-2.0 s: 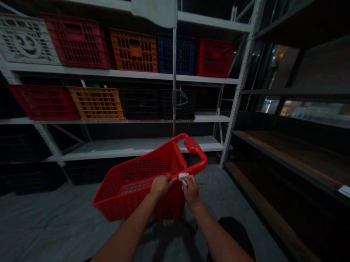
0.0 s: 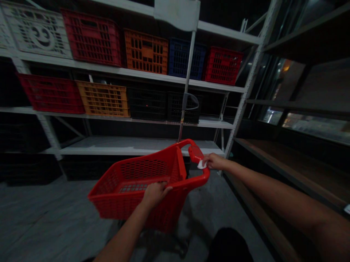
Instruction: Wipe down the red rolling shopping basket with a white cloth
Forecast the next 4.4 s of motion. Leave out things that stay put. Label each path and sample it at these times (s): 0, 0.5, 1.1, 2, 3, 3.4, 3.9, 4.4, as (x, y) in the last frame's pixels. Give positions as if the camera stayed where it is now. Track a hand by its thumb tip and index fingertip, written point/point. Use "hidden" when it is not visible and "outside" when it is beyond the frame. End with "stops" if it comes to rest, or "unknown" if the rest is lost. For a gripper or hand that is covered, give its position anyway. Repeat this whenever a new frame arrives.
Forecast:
white cloth: (202, 164) (202, 158) (196, 155) hidden (197, 147) (195, 156) (198, 162) (183, 188)
left hand: (171, 186)/(165, 188) (171, 186)/(167, 187) (168, 195)/(165, 186) (179, 195)/(171, 194) (179, 194)/(171, 195) (179, 189)/(171, 190) (170, 196)/(164, 196) (147, 198)/(147, 195)
right hand: (207, 165)/(202, 168) (205, 161)/(202, 160) (201, 158)/(195, 155) unknown

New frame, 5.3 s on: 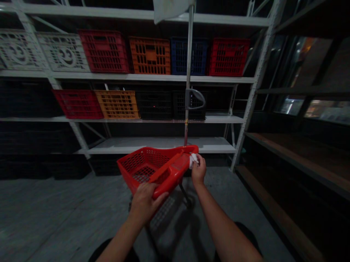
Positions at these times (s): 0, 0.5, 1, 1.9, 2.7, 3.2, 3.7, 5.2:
red rolling shopping basket with flag pole: (156, 175) (157, 175) (157, 174) (148, 176) (155, 176) (159, 175) (162, 176) (163, 175)
white cloth: (194, 160) (187, 166) (182, 170) (145, 172) (169, 164) (188, 166) (182, 171) (201, 169)
left hand: (165, 193)/(159, 188) (154, 195)/(150, 188) (146, 196)/(144, 188) (153, 185)/(144, 183) (153, 185)/(141, 180) (150, 184)/(140, 179) stops
right hand: (196, 161)/(195, 155) (188, 169)/(185, 166) (187, 173)/(182, 171) (151, 175)/(145, 174) (169, 165)/(166, 168) (190, 170)/(185, 171) (184, 171)/(179, 171) (202, 172)/(199, 166)

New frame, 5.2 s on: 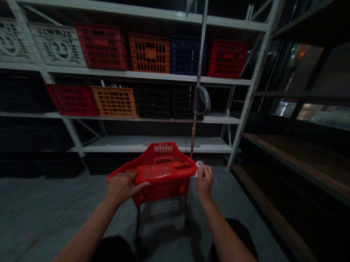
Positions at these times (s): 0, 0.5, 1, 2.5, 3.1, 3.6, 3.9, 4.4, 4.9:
red rolling shopping basket with flag pole: (161, 173) (164, 173) (166, 172) (172, 177) (178, 177) (180, 176) (180, 177) (176, 182) (177, 182)
white cloth: (199, 167) (197, 168) (196, 165) (174, 176) (166, 173) (175, 184) (165, 184) (175, 181) (149, 170)
left hand: (146, 183)/(138, 175) (144, 183)/(138, 173) (146, 171)/(146, 163) (162, 191)/(155, 195) (156, 186)/(154, 185) (160, 186)/(152, 185) (156, 186)/(149, 183) (144, 191)/(137, 186) (140, 194)/(135, 188)
right hand: (200, 170)/(197, 164) (198, 169)/(195, 165) (196, 164)/(193, 165) (171, 175)/(173, 176) (158, 171)/(164, 172) (182, 187)/(175, 179) (174, 185)/(165, 176) (185, 176)/(177, 170) (150, 172)/(145, 169)

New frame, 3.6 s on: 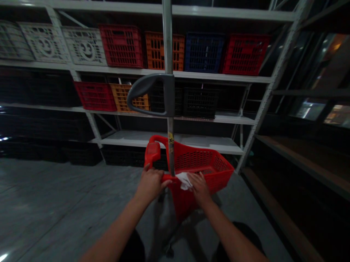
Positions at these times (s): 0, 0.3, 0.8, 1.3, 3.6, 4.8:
red rolling shopping basket with flag pole: (190, 173) (190, 174) (186, 178) (186, 178) (182, 182) (186, 176)
white cloth: (184, 180) (175, 179) (184, 177) (159, 164) (162, 155) (162, 174)
left hand: (171, 181)/(162, 179) (167, 180)/(160, 176) (155, 184)/(150, 179) (152, 186)/(148, 180) (154, 192)/(146, 186) (155, 173)/(149, 168)
right hand: (191, 184)/(185, 175) (183, 181)/(175, 172) (195, 174)/(187, 167) (161, 167)/(156, 163) (165, 154)/(161, 155) (167, 176)/(162, 169)

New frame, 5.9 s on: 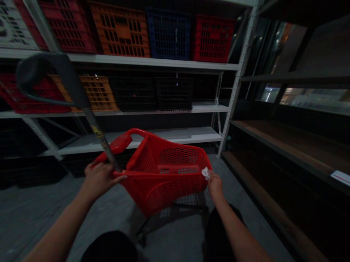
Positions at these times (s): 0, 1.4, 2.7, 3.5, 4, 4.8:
white cloth: (206, 173) (210, 173) (162, 215) (154, 204) (160, 208) (152, 219)
left hand: (125, 177)/(118, 171) (122, 173)/(116, 172) (168, 208)/(171, 213) (150, 193)/(158, 193) (155, 198)/(162, 191) unknown
right hand: (207, 179)/(203, 170) (215, 179)/(210, 170) (166, 156)/(168, 157) (160, 185)/(160, 187) (166, 194)/(164, 194) (161, 202)/(156, 200)

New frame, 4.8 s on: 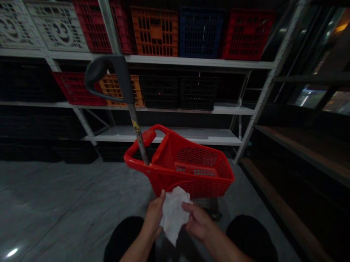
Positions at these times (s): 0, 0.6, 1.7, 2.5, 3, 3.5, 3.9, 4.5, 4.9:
red rolling shopping basket with flag pole: (185, 169) (185, 169) (185, 170) (185, 171) (183, 169) (184, 171) (182, 167) (179, 163) (176, 161)
white cloth: (175, 213) (179, 204) (172, 170) (176, 169) (209, 173) (176, 167) (225, 176) (199, 171) (206, 178)
right hand: (185, 198)/(178, 195) (189, 195)/(192, 196) (178, 178)/(170, 174) (178, 173)/(173, 168) (211, 180)/(204, 172) (178, 172)/(172, 167) (227, 183)/(221, 175) (201, 179)/(195, 172) (209, 188)/(202, 179)

